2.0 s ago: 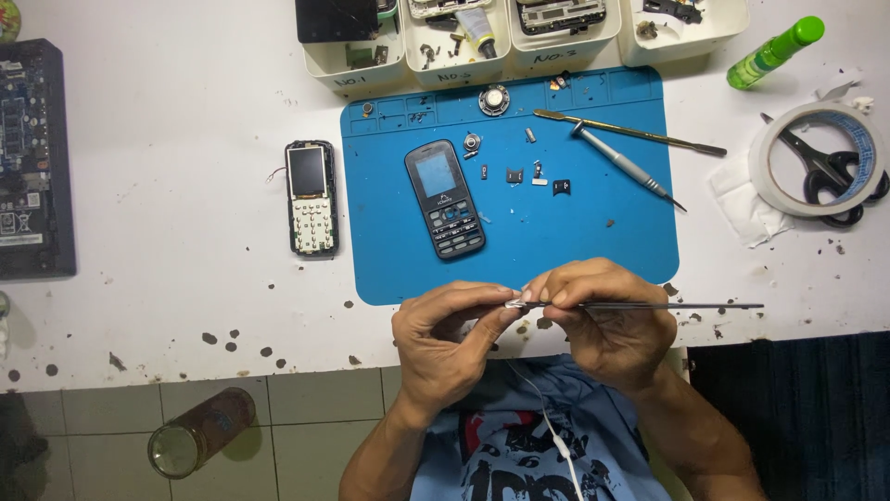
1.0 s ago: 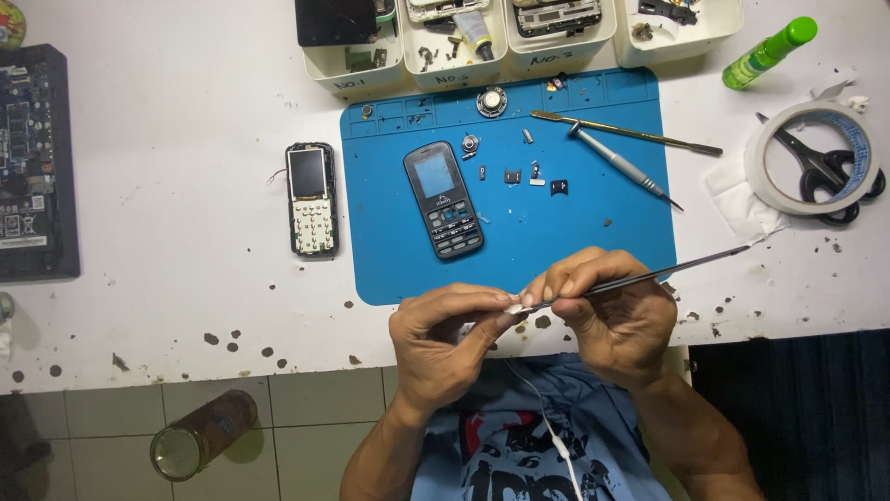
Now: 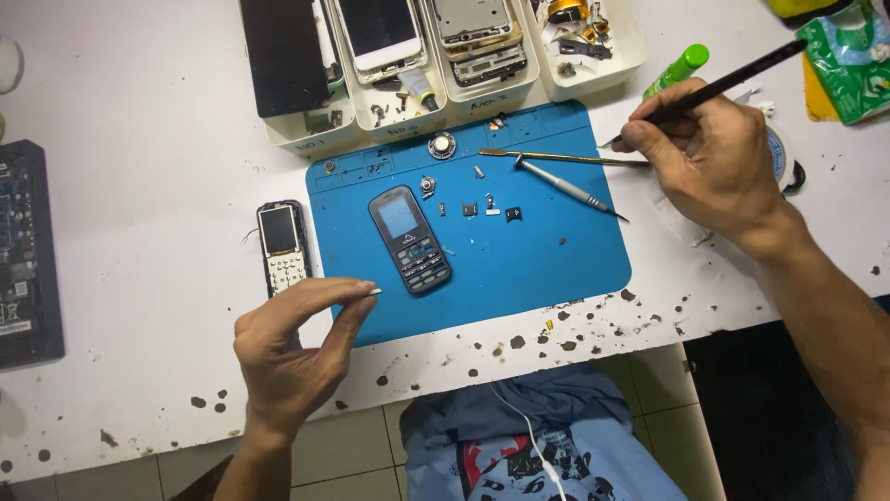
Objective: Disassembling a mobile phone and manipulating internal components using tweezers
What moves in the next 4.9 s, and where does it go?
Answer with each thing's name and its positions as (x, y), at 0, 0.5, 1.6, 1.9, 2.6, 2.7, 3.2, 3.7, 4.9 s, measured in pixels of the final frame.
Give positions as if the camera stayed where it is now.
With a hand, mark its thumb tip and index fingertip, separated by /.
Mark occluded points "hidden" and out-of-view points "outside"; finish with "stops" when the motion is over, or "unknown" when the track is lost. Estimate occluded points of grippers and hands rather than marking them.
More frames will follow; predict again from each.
black tweezers: (709, 92) (664, 80) (549, 251) (541, 247) hidden hidden hidden (484, 253) (484, 253)
small white tape backing scrap: (604, 146) (579, 128) (572, 135) stops
tiny adhesive strip piece: (375, 291) (406, 242) (396, 232) (402, 237) (415, 246) (417, 248) (426, 254) (420, 249) (418, 254)
left hand: (376, 303)/(367, 289) (398, 260)/(399, 240) (388, 232)/(394, 237) (393, 239)/(399, 245) (429, 281)/(435, 276) (428, 279)/(434, 276) (424, 275)/(431, 252) (418, 256)/(422, 254) (420, 262)/(414, 255)
right hand: (624, 130)/(634, 115) (596, 117)/(603, 99) (575, 269)/(560, 242) (569, 263)/(554, 229) (444, 287)/(417, 273) (440, 278)/(421, 280) (435, 248)/(429, 249) (426, 247)/(423, 246) (434, 253)/(412, 250)

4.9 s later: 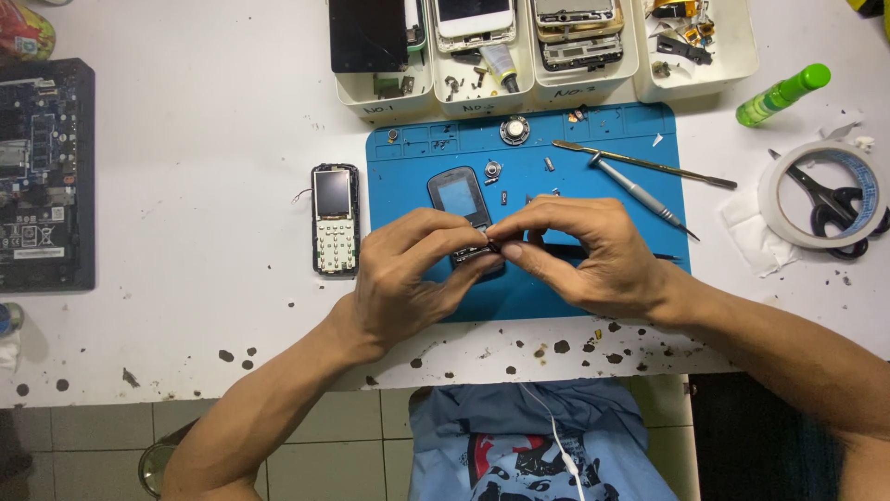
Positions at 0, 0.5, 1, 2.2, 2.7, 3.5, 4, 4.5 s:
left hand: (491, 249)/(491, 242) (489, 244)/(495, 252) (476, 243)/(493, 246) (454, 299)/(455, 280) (453, 299)/(456, 276) (452, 291)/(455, 267) (443, 285)/(453, 264) (448, 289)/(460, 265)
right hand: (508, 242)/(488, 235) (499, 250)/(492, 220) (500, 246)/(489, 235) (480, 264)/(473, 265) (478, 266)/(477, 270) (498, 279)/(472, 263) (482, 272)/(476, 266) (505, 287)/(475, 265)

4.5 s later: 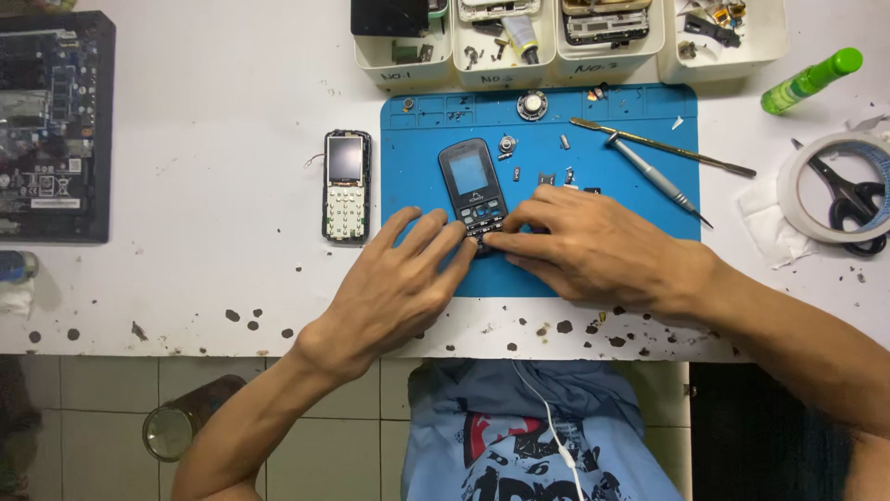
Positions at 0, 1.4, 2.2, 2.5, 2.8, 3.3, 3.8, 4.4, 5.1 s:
black phone front cover: (474, 196) (478, 197) (477, 199) (474, 197) (476, 165) (508, 136) (516, 151) (527, 157) (519, 148)
left hand: (457, 259)/(471, 236) (432, 257)/(469, 230) (451, 238)/(434, 175) (462, 230)/(435, 162) (484, 205)/(470, 152) (512, 175)/(509, 144) (500, 193)/(493, 146) (510, 194)/(511, 162) (497, 196)/(487, 151)
right hand: (514, 261)/(485, 237) (502, 260)/(460, 134) (498, 260)/(456, 133) (493, 253)/(467, 139) (506, 260)/(528, 82) (528, 182)/(526, 155) (526, 188)/(524, 172) (531, 189)/(536, 178) (527, 190)/(529, 179)

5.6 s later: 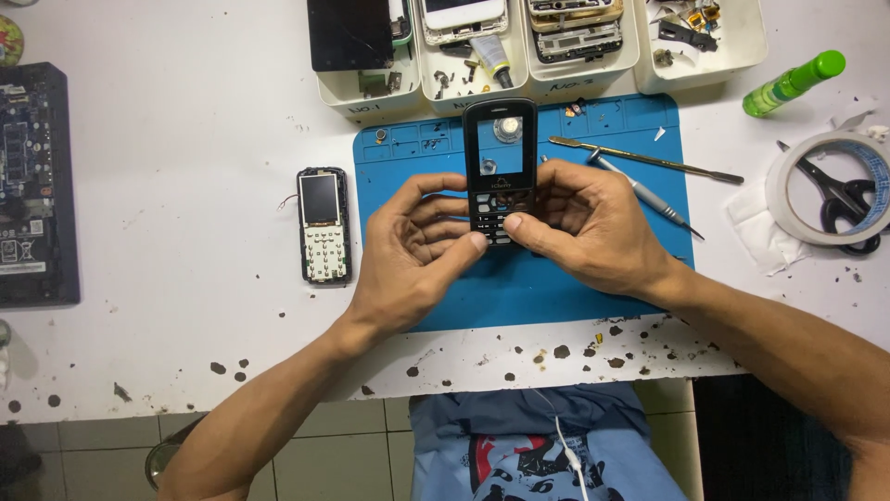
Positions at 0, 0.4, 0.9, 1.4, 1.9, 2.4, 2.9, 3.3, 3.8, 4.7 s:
left hand: (477, 238)/(469, 183) (482, 243)/(466, 182) (467, 231)/(475, 180) (468, 219)/(467, 181) (471, 224)/(470, 192) (471, 218)/(477, 190) (471, 222)/(474, 181) (471, 224)/(473, 183) (467, 221)/(459, 178) (480, 235)/(471, 188)
right hand: (506, 221)/(505, 206) (504, 227)/(500, 213) (511, 217)/(500, 195) (526, 219)/(512, 182) (524, 221)/(509, 160) (520, 222)/(512, 156) (521, 223)/(513, 152) (521, 223)/(514, 143) (523, 219)/(521, 136) (522, 209)/(533, 144)

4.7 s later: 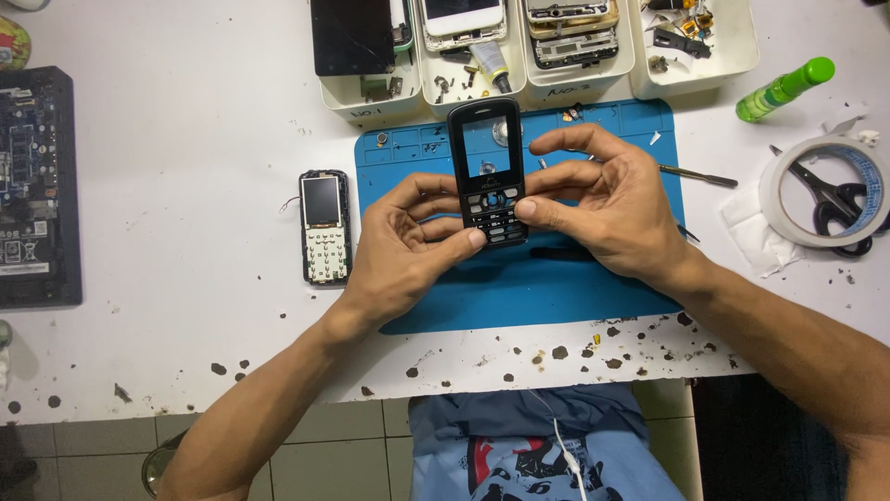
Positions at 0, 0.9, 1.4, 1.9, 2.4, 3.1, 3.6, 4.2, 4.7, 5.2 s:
black phone front cover: (488, 173) (488, 176) (489, 173) (487, 178) (487, 185) (487, 183) (457, 227) stops
left hand: (479, 236)/(470, 190) (474, 235)/(467, 186) (461, 226)/(471, 183) (471, 238)/(469, 190) (467, 219)/(470, 197) (464, 219)/(445, 159) (400, 184)/(374, 112) (452, 273)/(453, 222) (430, 301)/(458, 273) (429, 309)/(462, 274)
right hand: (520, 210)/(531, 147) (518, 214)/(529, 159) (521, 211)/(535, 154) (516, 217)/(524, 157) (516, 222)/(522, 161) (518, 218)/(524, 156) (489, 250)/(484, 192) (481, 261)/(481, 222) (492, 289)/(486, 265) (496, 281)/(493, 267)

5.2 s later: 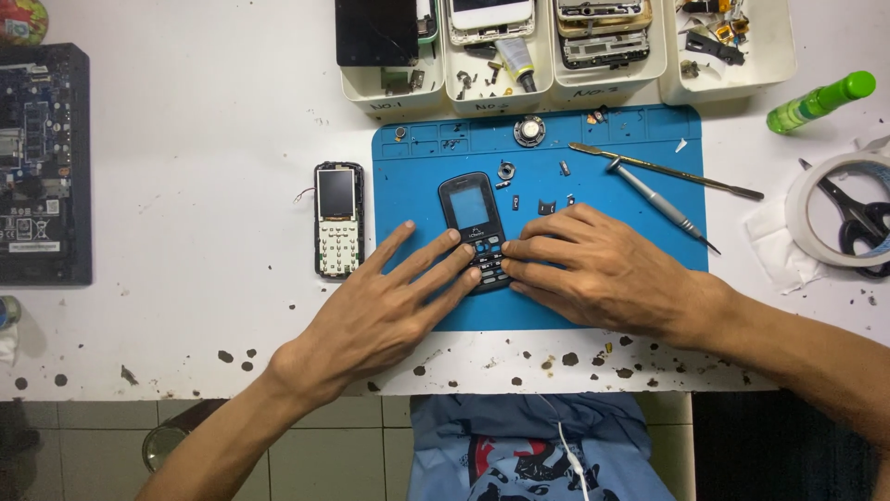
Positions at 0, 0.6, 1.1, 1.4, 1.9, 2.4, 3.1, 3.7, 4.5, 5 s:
black phone front cover: (474, 231) (474, 231) (482, 234) (482, 235) (481, 235) (469, 243) (473, 239) (495, 235) (483, 235) (484, 234)
left hand: (443, 309)/(478, 275) (445, 279)/(452, 274) (463, 276)/(485, 247) (441, 262)/(491, 225) (467, 265)/(485, 212) (473, 274)/(482, 234) (476, 269)/(482, 233) (497, 265)/(506, 237) (499, 263)/(509, 247) (497, 264)/(508, 252)
right hand: (513, 284)/(510, 270) (536, 278)/(519, 251) (557, 253)/(568, 228) (524, 295)/(520, 266) (486, 299)/(510, 242) (528, 256)/(509, 222) (528, 257)/(518, 253) (525, 253)/(528, 249) (606, 184)/(608, 152) (628, 157)/(631, 133)

